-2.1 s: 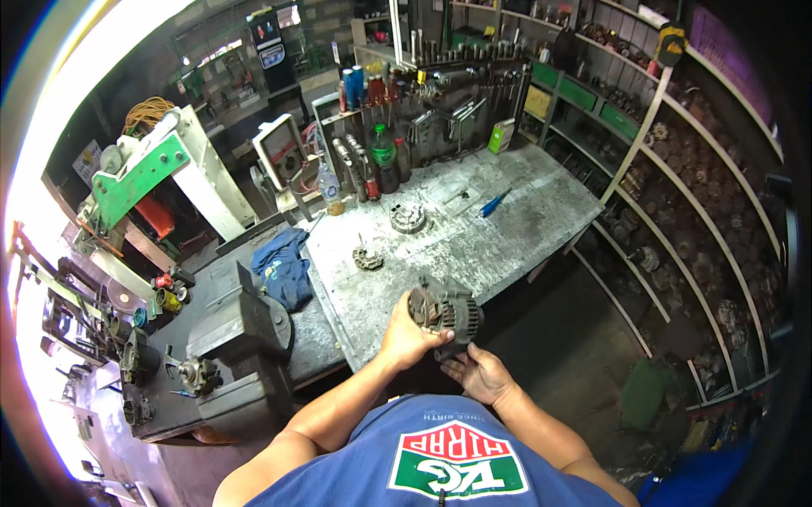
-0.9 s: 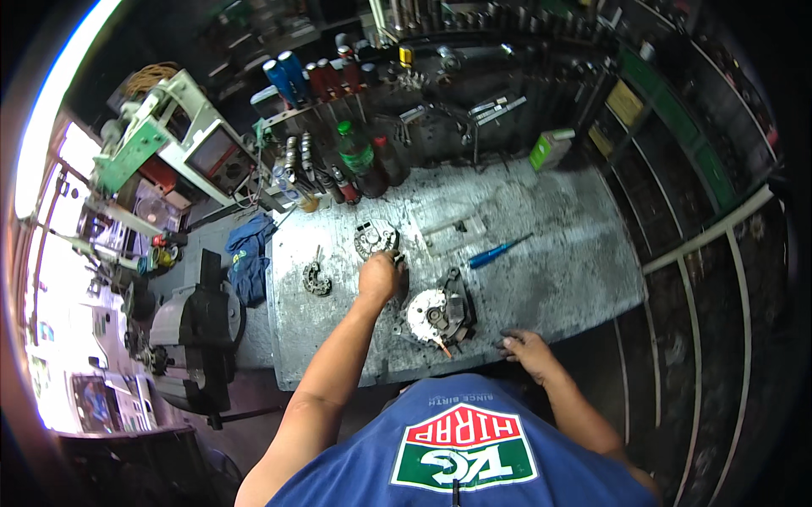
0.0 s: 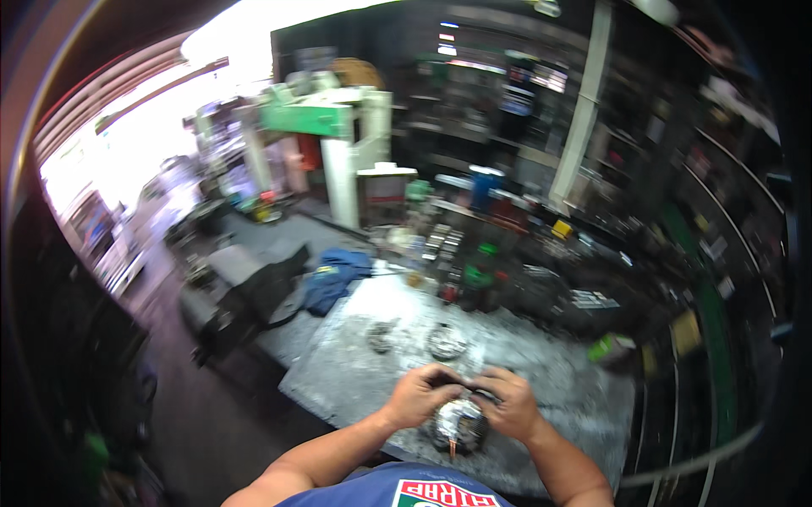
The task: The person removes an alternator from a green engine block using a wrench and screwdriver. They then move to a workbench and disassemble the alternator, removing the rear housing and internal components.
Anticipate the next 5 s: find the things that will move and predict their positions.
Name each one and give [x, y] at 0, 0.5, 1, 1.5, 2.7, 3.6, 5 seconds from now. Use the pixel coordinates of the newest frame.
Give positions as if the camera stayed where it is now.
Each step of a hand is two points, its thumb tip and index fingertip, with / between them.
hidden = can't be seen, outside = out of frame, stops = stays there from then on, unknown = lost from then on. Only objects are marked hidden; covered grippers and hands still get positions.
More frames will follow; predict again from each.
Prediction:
small steel socket: [466, 384] [572, 213] [572, 204] [572, 202] hidden hidden hidden
left hand: [461, 390]/[462, 381] [339, 399]/[333, 389] [312, 457]/[303, 449] [308, 486]/[299, 484] [356, 435]/[353, 424] [328, 481]/[318, 473] [174, 469]/[167, 470]
right hand: [472, 395]/[471, 384] [575, 214]/[572, 206] [576, 201]/[575, 194] [574, 200]/[576, 199] [521, 412]/[516, 403] outside/[516, 497] [490, 463]/[493, 450]

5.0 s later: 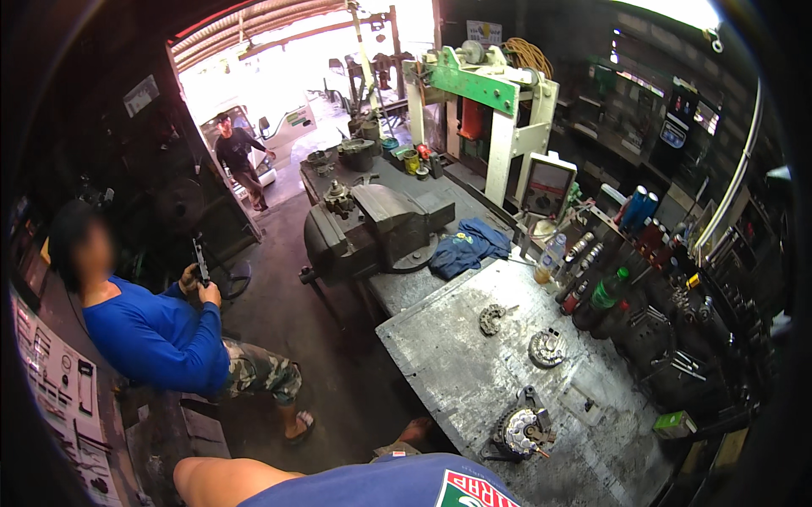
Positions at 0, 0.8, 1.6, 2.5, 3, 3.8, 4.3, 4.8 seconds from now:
blue-handled screwdriver: hidden hidden outside [605, 447] [579, 449] [566, 431] hidden hidden
left hand: [228, 361]/[221, 361] [365, 478]/[367, 479] [373, 451]/[365, 447] [511, 449]/[551, 401] [508, 446]/[540, 408] [510, 447]/[540, 409] [506, 445]/[538, 413] [504, 443]/[536, 409]
right hand: [519, 482]/[529, 472] [524, 490]/[533, 480] outside [616, 439]/[594, 439] [590, 441]/[567, 442] [554, 428]/[539, 427] [551, 426]/[536, 411] [544, 436]/[563, 428]

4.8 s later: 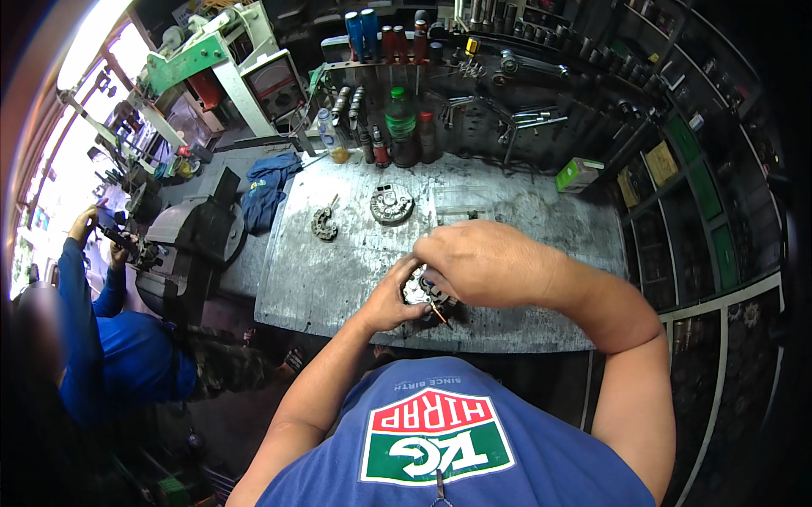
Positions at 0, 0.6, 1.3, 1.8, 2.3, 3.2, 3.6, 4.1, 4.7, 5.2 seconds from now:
metal alternator: [425, 293] [413, 292] [419, 304] [426, 310] [423, 306] [434, 315] [430, 306] [428, 309] [426, 297] [428, 305]
left hand: [426, 310]/[424, 260] [417, 308]/[414, 271] [418, 289]/[421, 279] [414, 289]/[421, 277] [421, 288]/[418, 271] [427, 294]/[420, 273] [424, 290]/[422, 268] [423, 290]/[422, 272] [420, 301]/[415, 288] [417, 294]/[410, 286]
right hand: [423, 280]/[439, 258] [422, 288]/[422, 262] [417, 297]/[409, 271] [426, 295]/[413, 270] [416, 291]/[409, 265] [429, 296]/[427, 268] [426, 290]/[435, 260] [424, 286]/[417, 253] [443, 268]/[419, 264] [422, 296]/[439, 273]

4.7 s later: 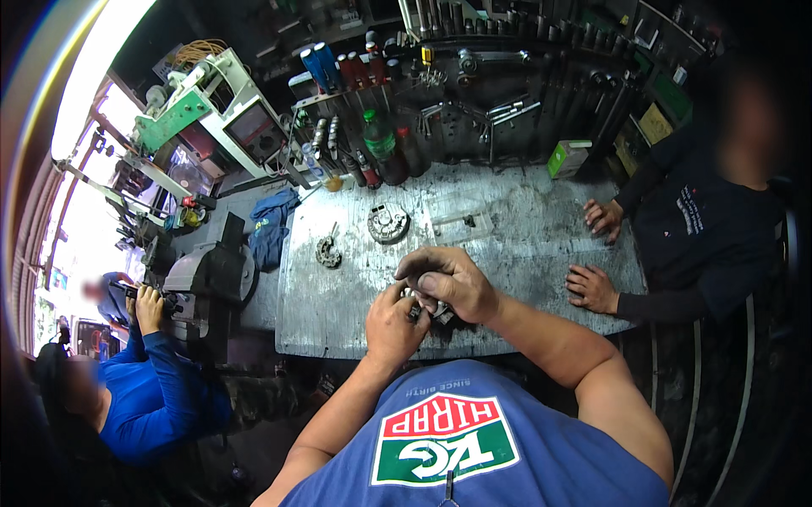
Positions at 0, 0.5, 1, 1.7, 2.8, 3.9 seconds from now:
blue-handled screwdriver: hidden hidden [416, 288] [432, 298] [530, 263] [541, 284]
left hand: [424, 313]/[417, 301] [420, 306]/[413, 300] [418, 306]/[413, 298] [416, 304]/[413, 298] [416, 305]/[410, 300] [426, 233]/[416, 228]
right hand: [425, 281]/[405, 280] [413, 310]/[427, 285] [422, 296]/[416, 268] [435, 307]/[423, 284] [537, 266]/[545, 244] [543, 283]/[550, 267]

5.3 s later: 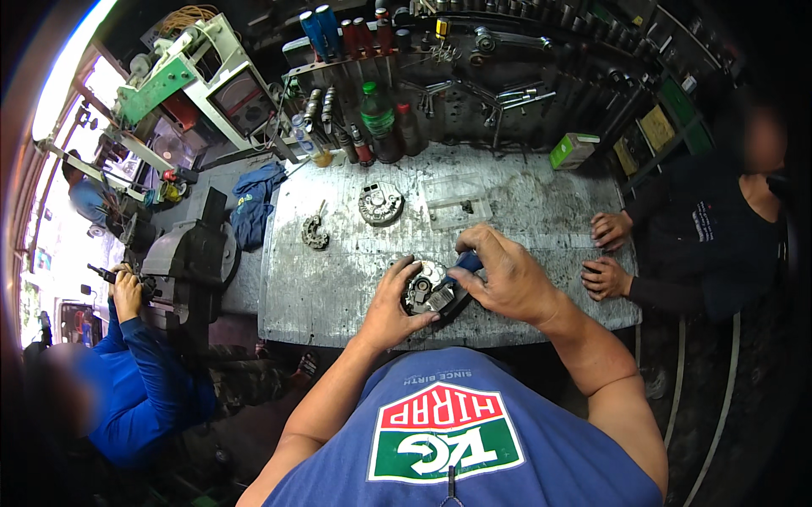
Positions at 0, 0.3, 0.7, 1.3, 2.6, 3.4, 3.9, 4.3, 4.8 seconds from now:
metal alternator: [429, 289] [426, 302] [428, 301] [433, 301] [432, 314] [436, 296] [442, 301] [442, 300] [439, 294]
blue-handled screwdriver: [464, 266] [463, 270] [461, 275] [457, 283] hidden [424, 277] [426, 279] [425, 273] [429, 284]
left hand: [435, 317]/[419, 264] [433, 318]/[417, 265] [437, 317]/[416, 267] [442, 322]/[419, 271] [423, 304]/[426, 288] [431, 286]/[432, 274] [437, 287]/[431, 270] [440, 287]/[435, 269] [441, 293]/[435, 266]
right hand: [455, 276]/[457, 242] [424, 305]/[416, 289] [422, 271]/[414, 278] [436, 273]/[447, 262] [441, 295]/[435, 280] [428, 292]/[419, 263] [434, 284]/[427, 261] [440, 287]/[422, 255] [429, 295]/[419, 261]

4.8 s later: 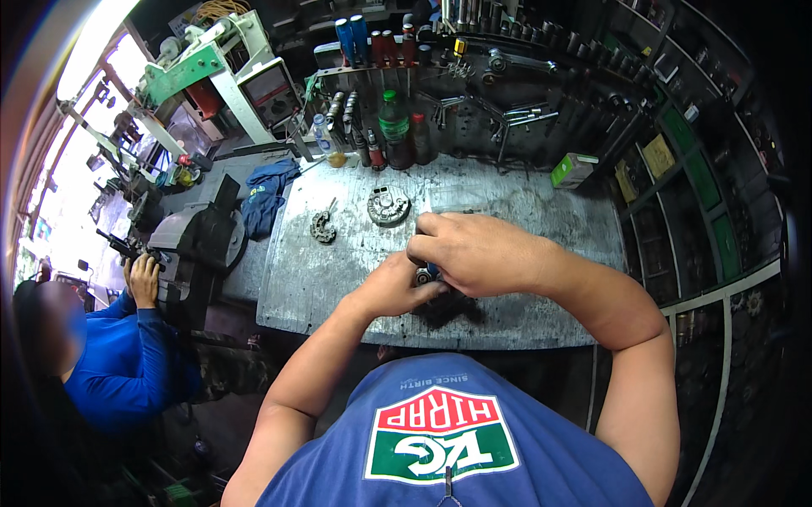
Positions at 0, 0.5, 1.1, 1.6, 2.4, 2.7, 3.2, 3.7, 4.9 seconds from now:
metal alternator: [438, 292] [427, 287] [431, 287] [420, 284] [429, 283] [429, 281] [426, 290] [411, 291] [406, 305]
blue-handled screwdriver: [431, 269] [445, 247] [449, 271] hidden hidden hidden hidden hidden hidden
left hand: [441, 287]/[436, 262] [410, 289]/[414, 264] [424, 309]/[425, 292] [430, 307]/[402, 258] [439, 304]/[410, 256] [436, 303]/[410, 252] [432, 305]/[430, 291] [425, 303]/[425, 290] [421, 305]/[419, 292]
right hand: [430, 279]/[424, 247] [443, 252]/[428, 230] [449, 274]/[442, 258] [426, 299]/[416, 278] [428, 277]/[422, 283] [413, 282]/[404, 274] [421, 315]/[421, 289] [435, 293]/[425, 273] [421, 303]/[411, 277]

